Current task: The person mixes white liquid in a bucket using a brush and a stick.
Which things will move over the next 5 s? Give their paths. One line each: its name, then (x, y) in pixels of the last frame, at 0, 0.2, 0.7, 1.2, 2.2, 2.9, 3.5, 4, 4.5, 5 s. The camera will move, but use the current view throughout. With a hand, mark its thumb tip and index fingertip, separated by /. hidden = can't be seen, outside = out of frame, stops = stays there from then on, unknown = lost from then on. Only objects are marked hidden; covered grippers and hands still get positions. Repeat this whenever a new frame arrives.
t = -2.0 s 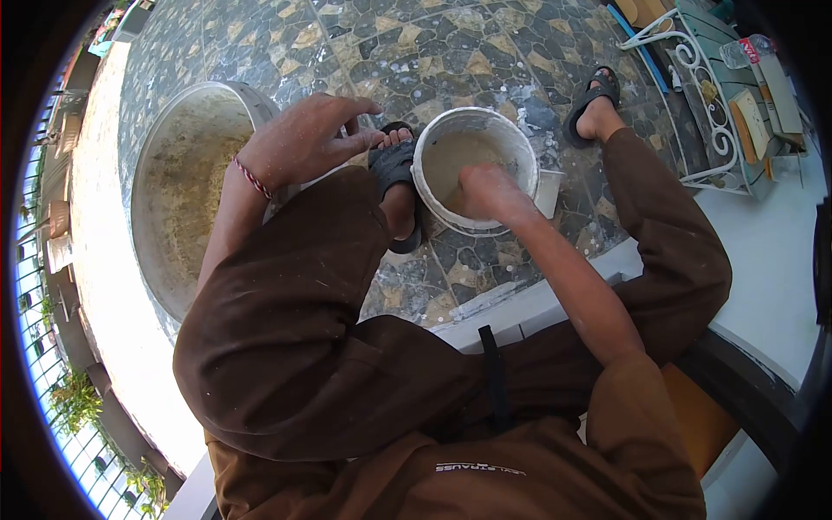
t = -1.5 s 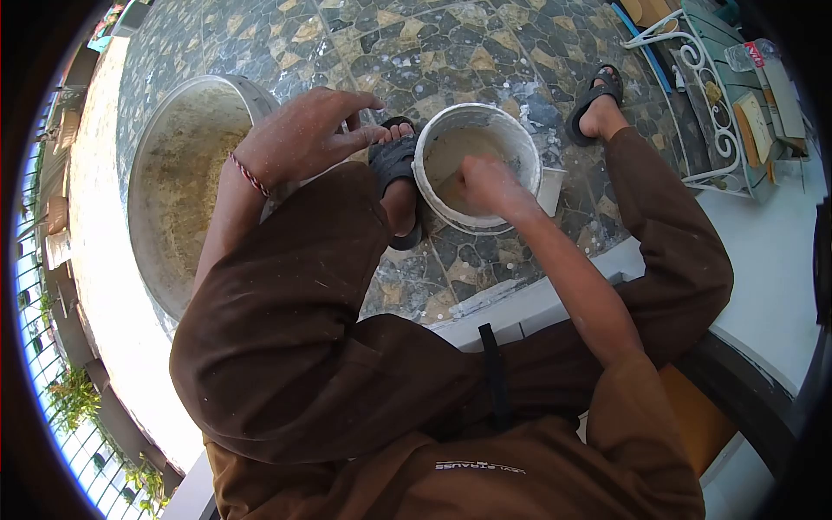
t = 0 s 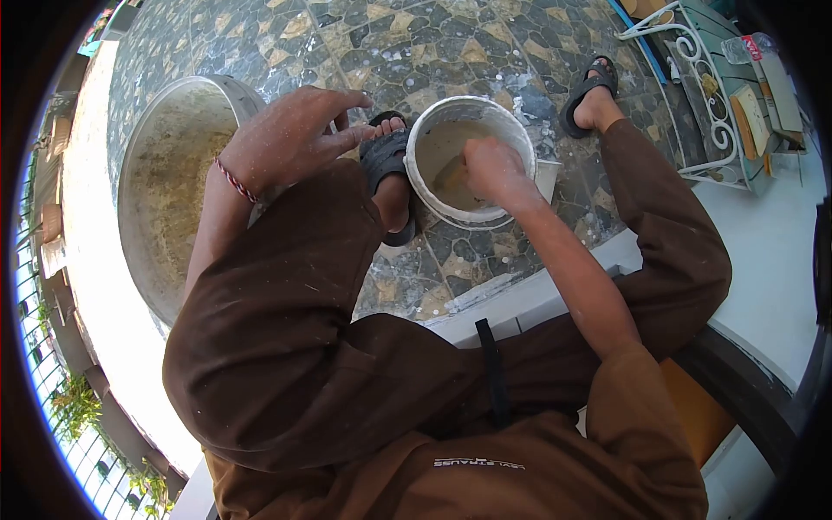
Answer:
wide wooden-handled paintbrush: (454, 175) (473, 155) (456, 181) (461, 190) hidden hidden hidden (476, 184) (474, 175) (457, 186)
right hand: (476, 175)/(476, 167) (489, 160)/(488, 153) (481, 177)/(479, 168) (478, 185)/(472, 178) (483, 179)/(477, 172) (473, 178)/(469, 173) (484, 170)/(478, 164) (482, 170)/(480, 161) (485, 169)/(483, 164) (473, 175)/(467, 164)

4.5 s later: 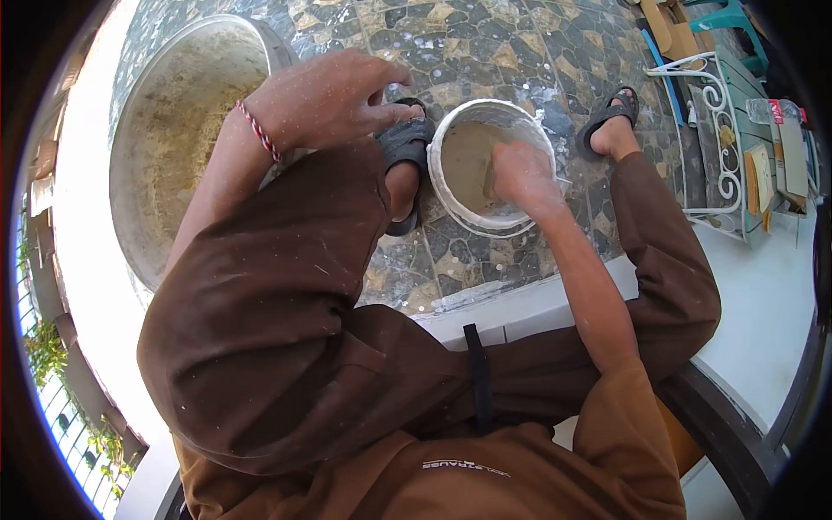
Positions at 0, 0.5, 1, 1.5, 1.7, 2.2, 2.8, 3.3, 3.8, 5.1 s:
wide wooden-handled paintbrush: (490, 178) (470, 186) (461, 171) (455, 169) (485, 152) (489, 163) (463, 178) (458, 160) (468, 154) (468, 142)
right hand: (503, 175)/(501, 169) (489, 178)/(485, 166) (485, 170)/(482, 162) (486, 173)/(475, 162) (503, 158)/(499, 145) (502, 163)/(501, 151) (491, 171)/(488, 163) (485, 165)/(484, 158) (490, 160)/(489, 143) (486, 149)/(487, 136)

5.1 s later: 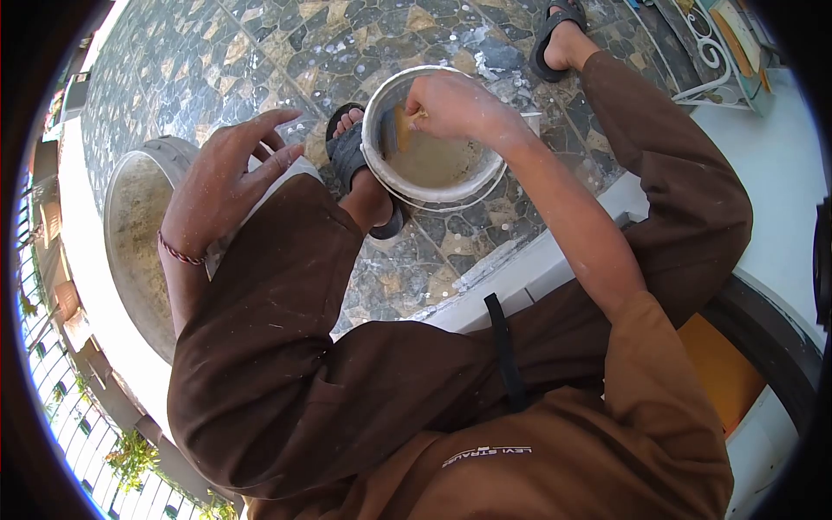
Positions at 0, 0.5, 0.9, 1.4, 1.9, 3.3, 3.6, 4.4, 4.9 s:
wide wooden-handled paintbrush: (399, 127) (392, 137) (396, 135) (396, 142) (391, 148) (405, 146) (437, 133) hidden hidden
left hand: (295, 149)/(296, 113) (295, 148)/(299, 112) (292, 148)/(294, 114) (296, 150)/(297, 115) (297, 149)/(298, 114) (293, 147)/(292, 115) (157, 110)/(158, 100) (296, 233)/(302, 221) (284, 200)/(272, 180)
right hand: (419, 125)/(416, 111) (421, 129)/(415, 123) (424, 135)/(418, 129) (420, 134)/(411, 126) (417, 142)/(411, 134) (420, 150)/(418, 141) (437, 138)/(434, 128) (447, 156)/(456, 146) (440, 155)/(450, 143)

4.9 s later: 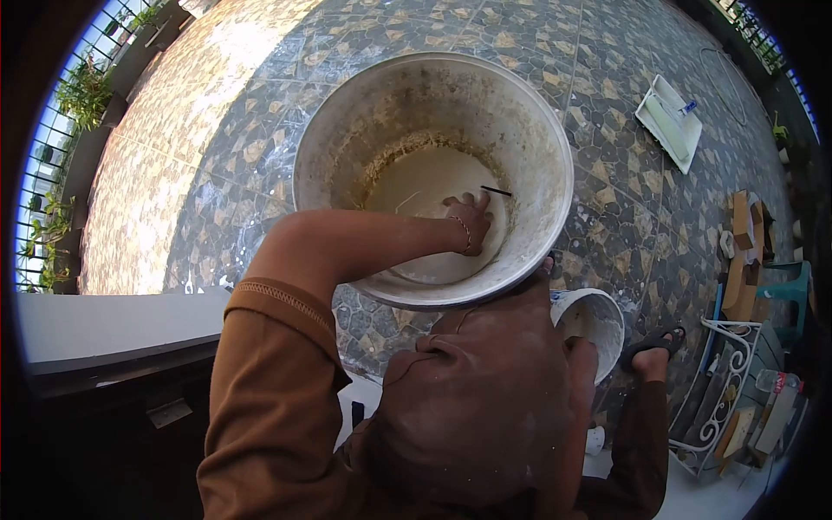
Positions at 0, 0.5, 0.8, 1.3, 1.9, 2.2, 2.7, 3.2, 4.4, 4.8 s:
thin black stick: (497, 191) (512, 180) (502, 199) (486, 198) (533, 165) (664, 135) (720, 324) (679, 309) (661, 293) (657, 291)
left hand: (472, 242)/(479, 220) (480, 197)/(484, 198) (472, 208)/(471, 186) (497, 195)/(492, 189) (556, 153)/(535, 147) (702, 129)/(673, 116) (753, 331)/(736, 314) (698, 330)/(699, 314) (689, 290)/(681, 278) (685, 283)/(677, 276)
right hand: (560, 346)/(567, 345) (568, 345)/(576, 340) (581, 336)/(587, 333) (593, 335)/(599, 331) (610, 347)/(616, 340) (625, 335)/(632, 319) (668, 371)/(672, 360) (631, 341)/(634, 342) (614, 339)/(612, 341) (610, 337)/(607, 336)

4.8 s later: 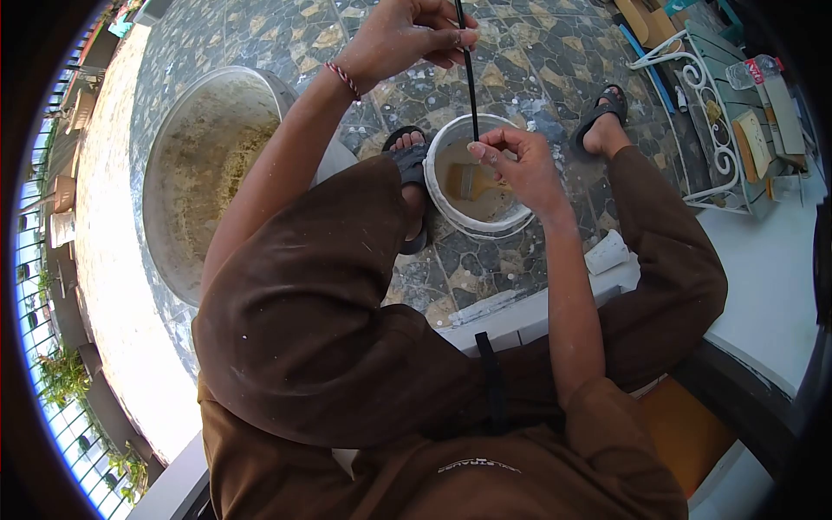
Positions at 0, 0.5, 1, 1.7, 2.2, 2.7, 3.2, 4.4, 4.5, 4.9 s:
thin black stick: (468, 68) (468, 71) (468, 72) (475, 72) (474, 84) (477, 85) (476, 86) (488, 97) (489, 95) (480, 76)
left hand: (474, 32)/(470, 36) (463, 21)/(468, 24) (464, 21)/(468, 21) (473, 33)/(484, 29) (474, 34)/(483, 31) (475, 38)/(484, 33) (479, 45)/(487, 39) (496, 78)/(493, 78) (497, 79)/(491, 79) (488, 77)/(482, 72)
right hand: (476, 150)/(479, 151) (481, 155)/(482, 145) (480, 153)/(481, 147) (482, 150)/(484, 153) (480, 148)/(477, 147) (479, 148)/(478, 146) (476, 155)/(478, 152) (469, 158)/(469, 153) (471, 157)/(473, 152) (506, 141)/(515, 143)

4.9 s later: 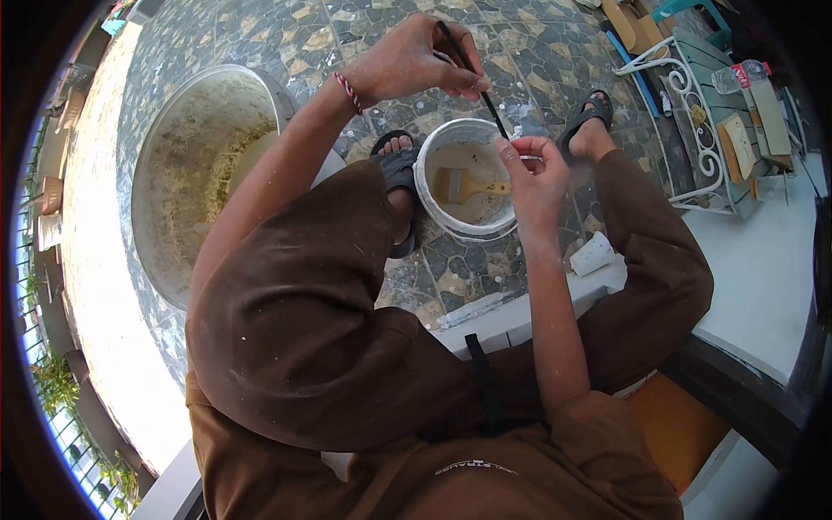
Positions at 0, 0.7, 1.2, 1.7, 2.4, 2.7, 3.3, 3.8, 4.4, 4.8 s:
thin black stick: (474, 81) (461, 135) (469, 176) (475, 185) (462, 177) (460, 184) (476, 187) (474, 190) (474, 192) (471, 183)
left hand: (484, 81)/(478, 77) (459, 141)/(466, 133) (481, 176)/(449, 196) (492, 203)/(448, 213) (479, 182)/(441, 198) (484, 186)/(444, 201) (493, 207)/(447, 214) (491, 208)/(446, 214) (482, 211)/(441, 217) (471, 208)/(433, 217)
right hand: (498, 144)/(506, 147) (490, 152)/(470, 142) (489, 159)/(472, 160) (481, 165)/(465, 163) (502, 164)/(481, 162) (493, 162)/(481, 157) (486, 159)/(474, 154) (486, 160)/(471, 153) (495, 158)/(480, 149) (498, 150)/(480, 138)

